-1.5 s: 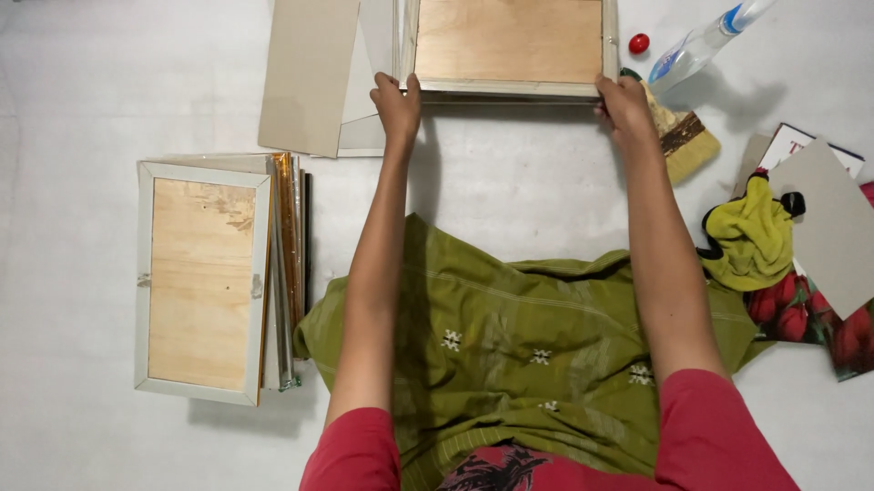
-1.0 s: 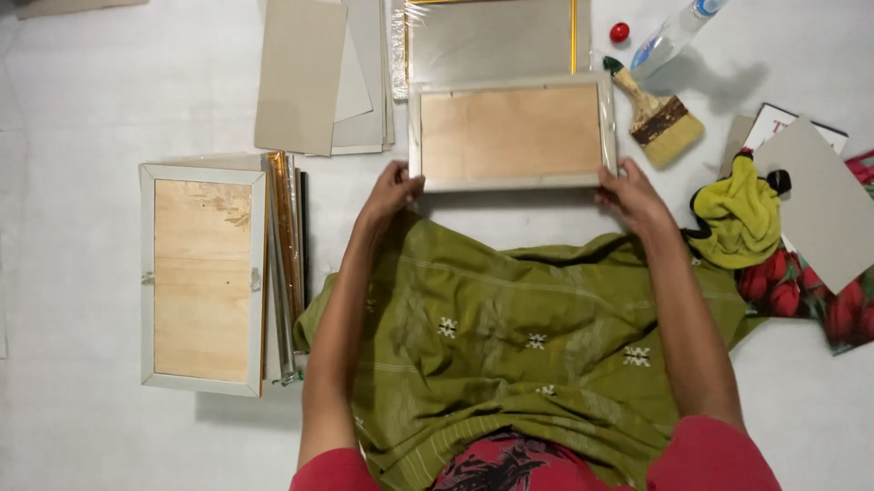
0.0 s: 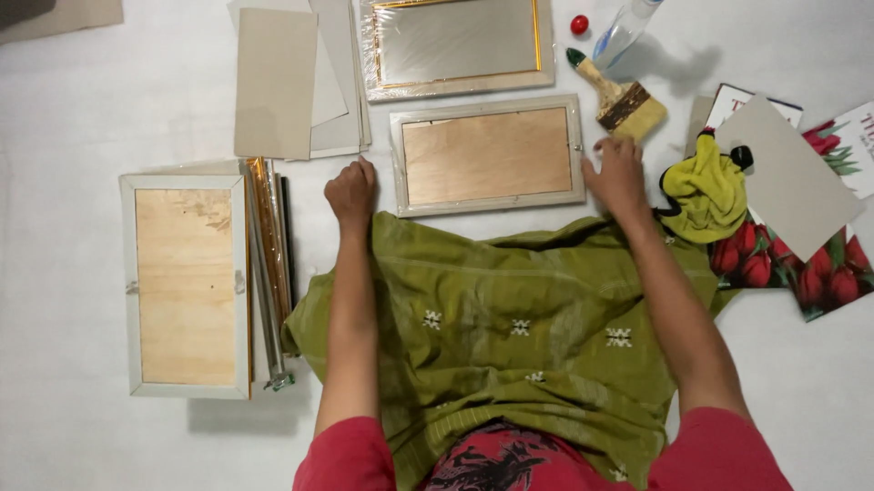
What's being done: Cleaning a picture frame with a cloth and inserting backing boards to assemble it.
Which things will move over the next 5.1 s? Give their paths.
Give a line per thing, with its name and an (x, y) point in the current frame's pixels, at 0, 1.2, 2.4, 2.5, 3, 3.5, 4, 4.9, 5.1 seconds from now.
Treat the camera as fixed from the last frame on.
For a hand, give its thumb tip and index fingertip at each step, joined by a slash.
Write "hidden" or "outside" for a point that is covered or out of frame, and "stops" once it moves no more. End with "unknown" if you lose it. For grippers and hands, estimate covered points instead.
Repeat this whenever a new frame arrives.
wide paintbrush with green-tipped handle: (617, 100) (587, 63) (518, 167) (542, 154) (558, 175) (601, 136) (549, 174) (538, 154) (546, 133)
right hand: (584, 163)/(599, 151) (569, 69)/(577, 58) (502, 184)/(534, 194) (521, 167)/(547, 171) (562, 172)/(548, 156) (601, 147)/(601, 115) (535, 173)/(541, 160) (530, 158)/(541, 142) (526, 135)/(541, 124)

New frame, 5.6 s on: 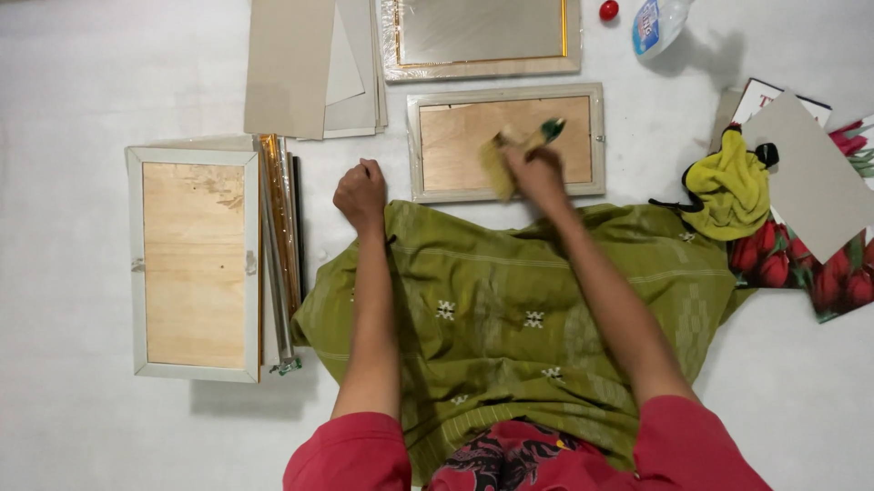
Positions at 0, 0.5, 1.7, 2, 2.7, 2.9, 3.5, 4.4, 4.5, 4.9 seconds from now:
wide paintbrush with green-tipped handle: (516, 150) (428, 203) (519, 111) (433, 163) (568, 108) (486, 155) (610, 106) (622, 83) (594, 86) (548, 119)
right hand: (507, 151)/(504, 152) (413, 211)/(430, 214) (491, 105)/(507, 108) (449, 172)/(424, 151) (556, 115)/(567, 115) (490, 168)/(483, 144) (578, 101)/(588, 106) (604, 80)/(616, 88) (581, 92)/(592, 98) (525, 126)/(545, 135)

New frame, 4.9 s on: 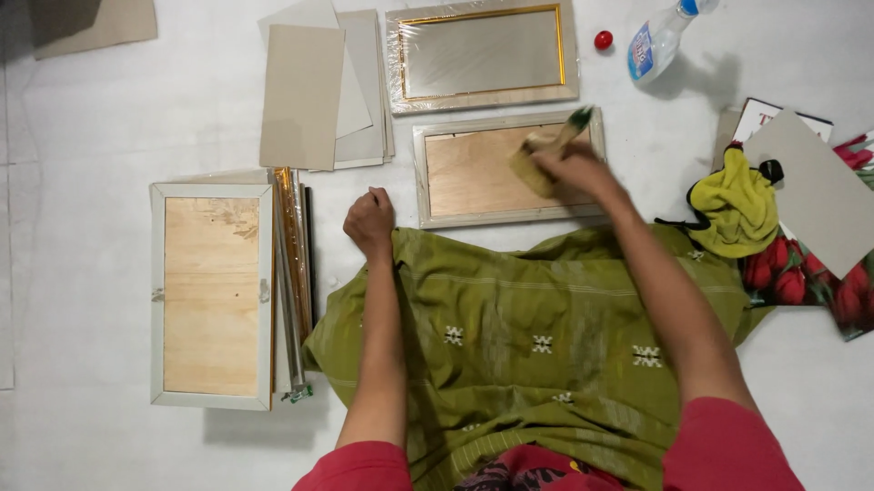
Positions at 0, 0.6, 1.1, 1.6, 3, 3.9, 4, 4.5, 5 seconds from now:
wide paintbrush with green-tipped handle: (549, 150) (513, 195) (636, 172) (573, 202) (417, 184) (475, 208) (425, 212) (539, 176) (486, 199)
left hand: (370, 191)/(381, 211) (370, 190)/(380, 210) (370, 187)/(381, 207) (368, 189)/(378, 209) (422, 208)/(426, 182) (463, 209)/(472, 197) (432, 209)/(422, 201) (543, 196)/(534, 165) (502, 209)/(496, 201)
right hand: (527, 157)/(548, 165) (535, 205)/(510, 184) (606, 173)/(632, 178) (550, 208)/(554, 221) (637, 176)/(653, 185) (639, 182)/(648, 185) (637, 183)/(646, 187) (641, 177)/(654, 181) (640, 174)/(649, 178)

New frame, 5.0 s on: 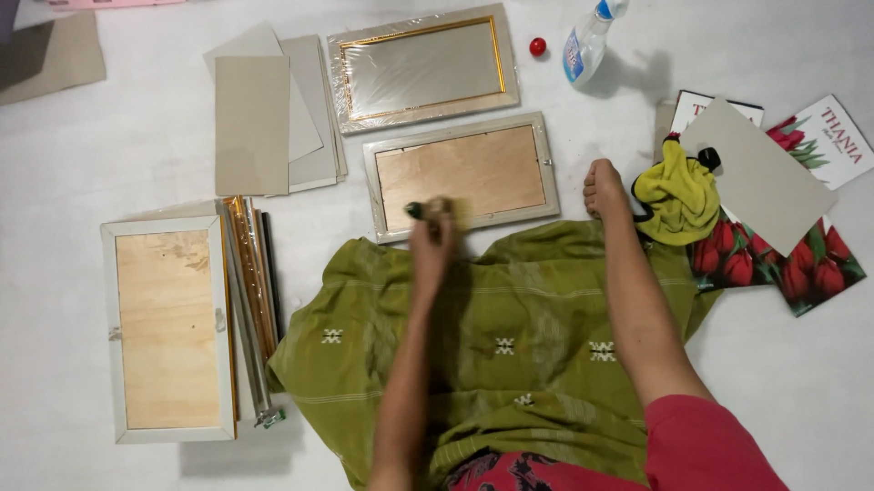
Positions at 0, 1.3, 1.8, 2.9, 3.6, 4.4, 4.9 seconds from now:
wide paintbrush with green-tipped handle: (440, 211) (383, 181) (524, 142) (470, 162) (552, 124) (408, 167) (412, 133)
left hand: (455, 220)/(450, 212) (390, 190)/(379, 170) (530, 170)/(528, 157) (474, 186)/(475, 165) (556, 143)/(540, 115) (404, 146)/(412, 161) (423, 158)/(422, 132)

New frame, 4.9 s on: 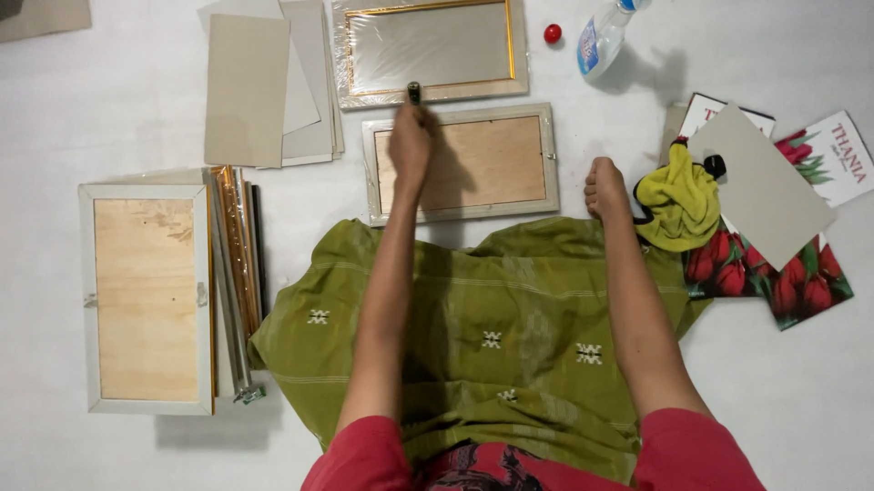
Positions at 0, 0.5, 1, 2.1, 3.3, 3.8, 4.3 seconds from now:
wide paintbrush with green-tipped handle: (417, 104) (566, 113) (536, 118) (481, 188) (478, 171) (449, 143) (498, 133)
left hand: (426, 132)/(426, 104) (557, 125)/(565, 95) (526, 132)/(533, 105) (497, 195)/(488, 168) (489, 178)/(482, 182) (453, 154)/(448, 132) (512, 135)/(516, 151)

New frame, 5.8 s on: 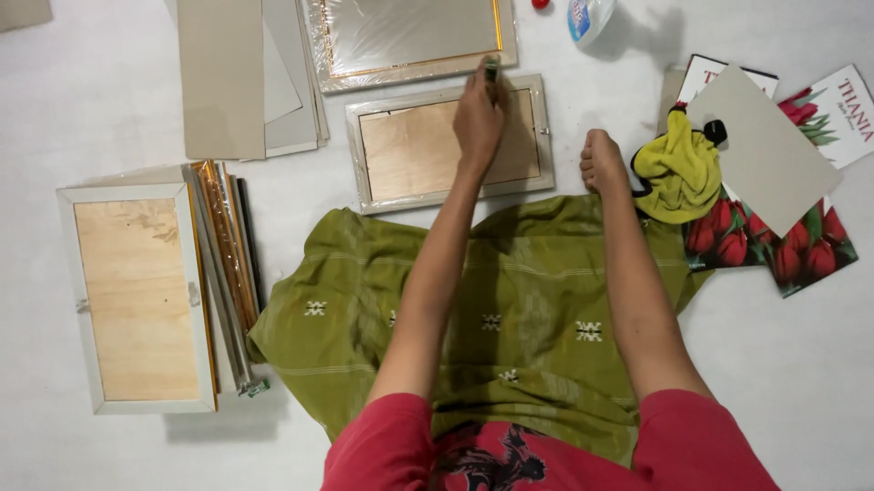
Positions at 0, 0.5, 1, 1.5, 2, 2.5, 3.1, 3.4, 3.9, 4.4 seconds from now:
wide paintbrush with green-tipped handle: (492, 79) (536, 87) (541, 166) (468, 113) (445, 101) (436, 182) (363, 117) (374, 184) (322, 124) (416, 81)
left hand: (498, 89)/(489, 58) (539, 114)/(532, 90) (550, 185)/(535, 182) (467, 133)/(479, 104) (450, 118)/(459, 90) (448, 204)/(439, 201) (364, 144)/(358, 131) (381, 203)/(377, 183) (340, 126)/(329, 115) (421, 94)/(422, 100)

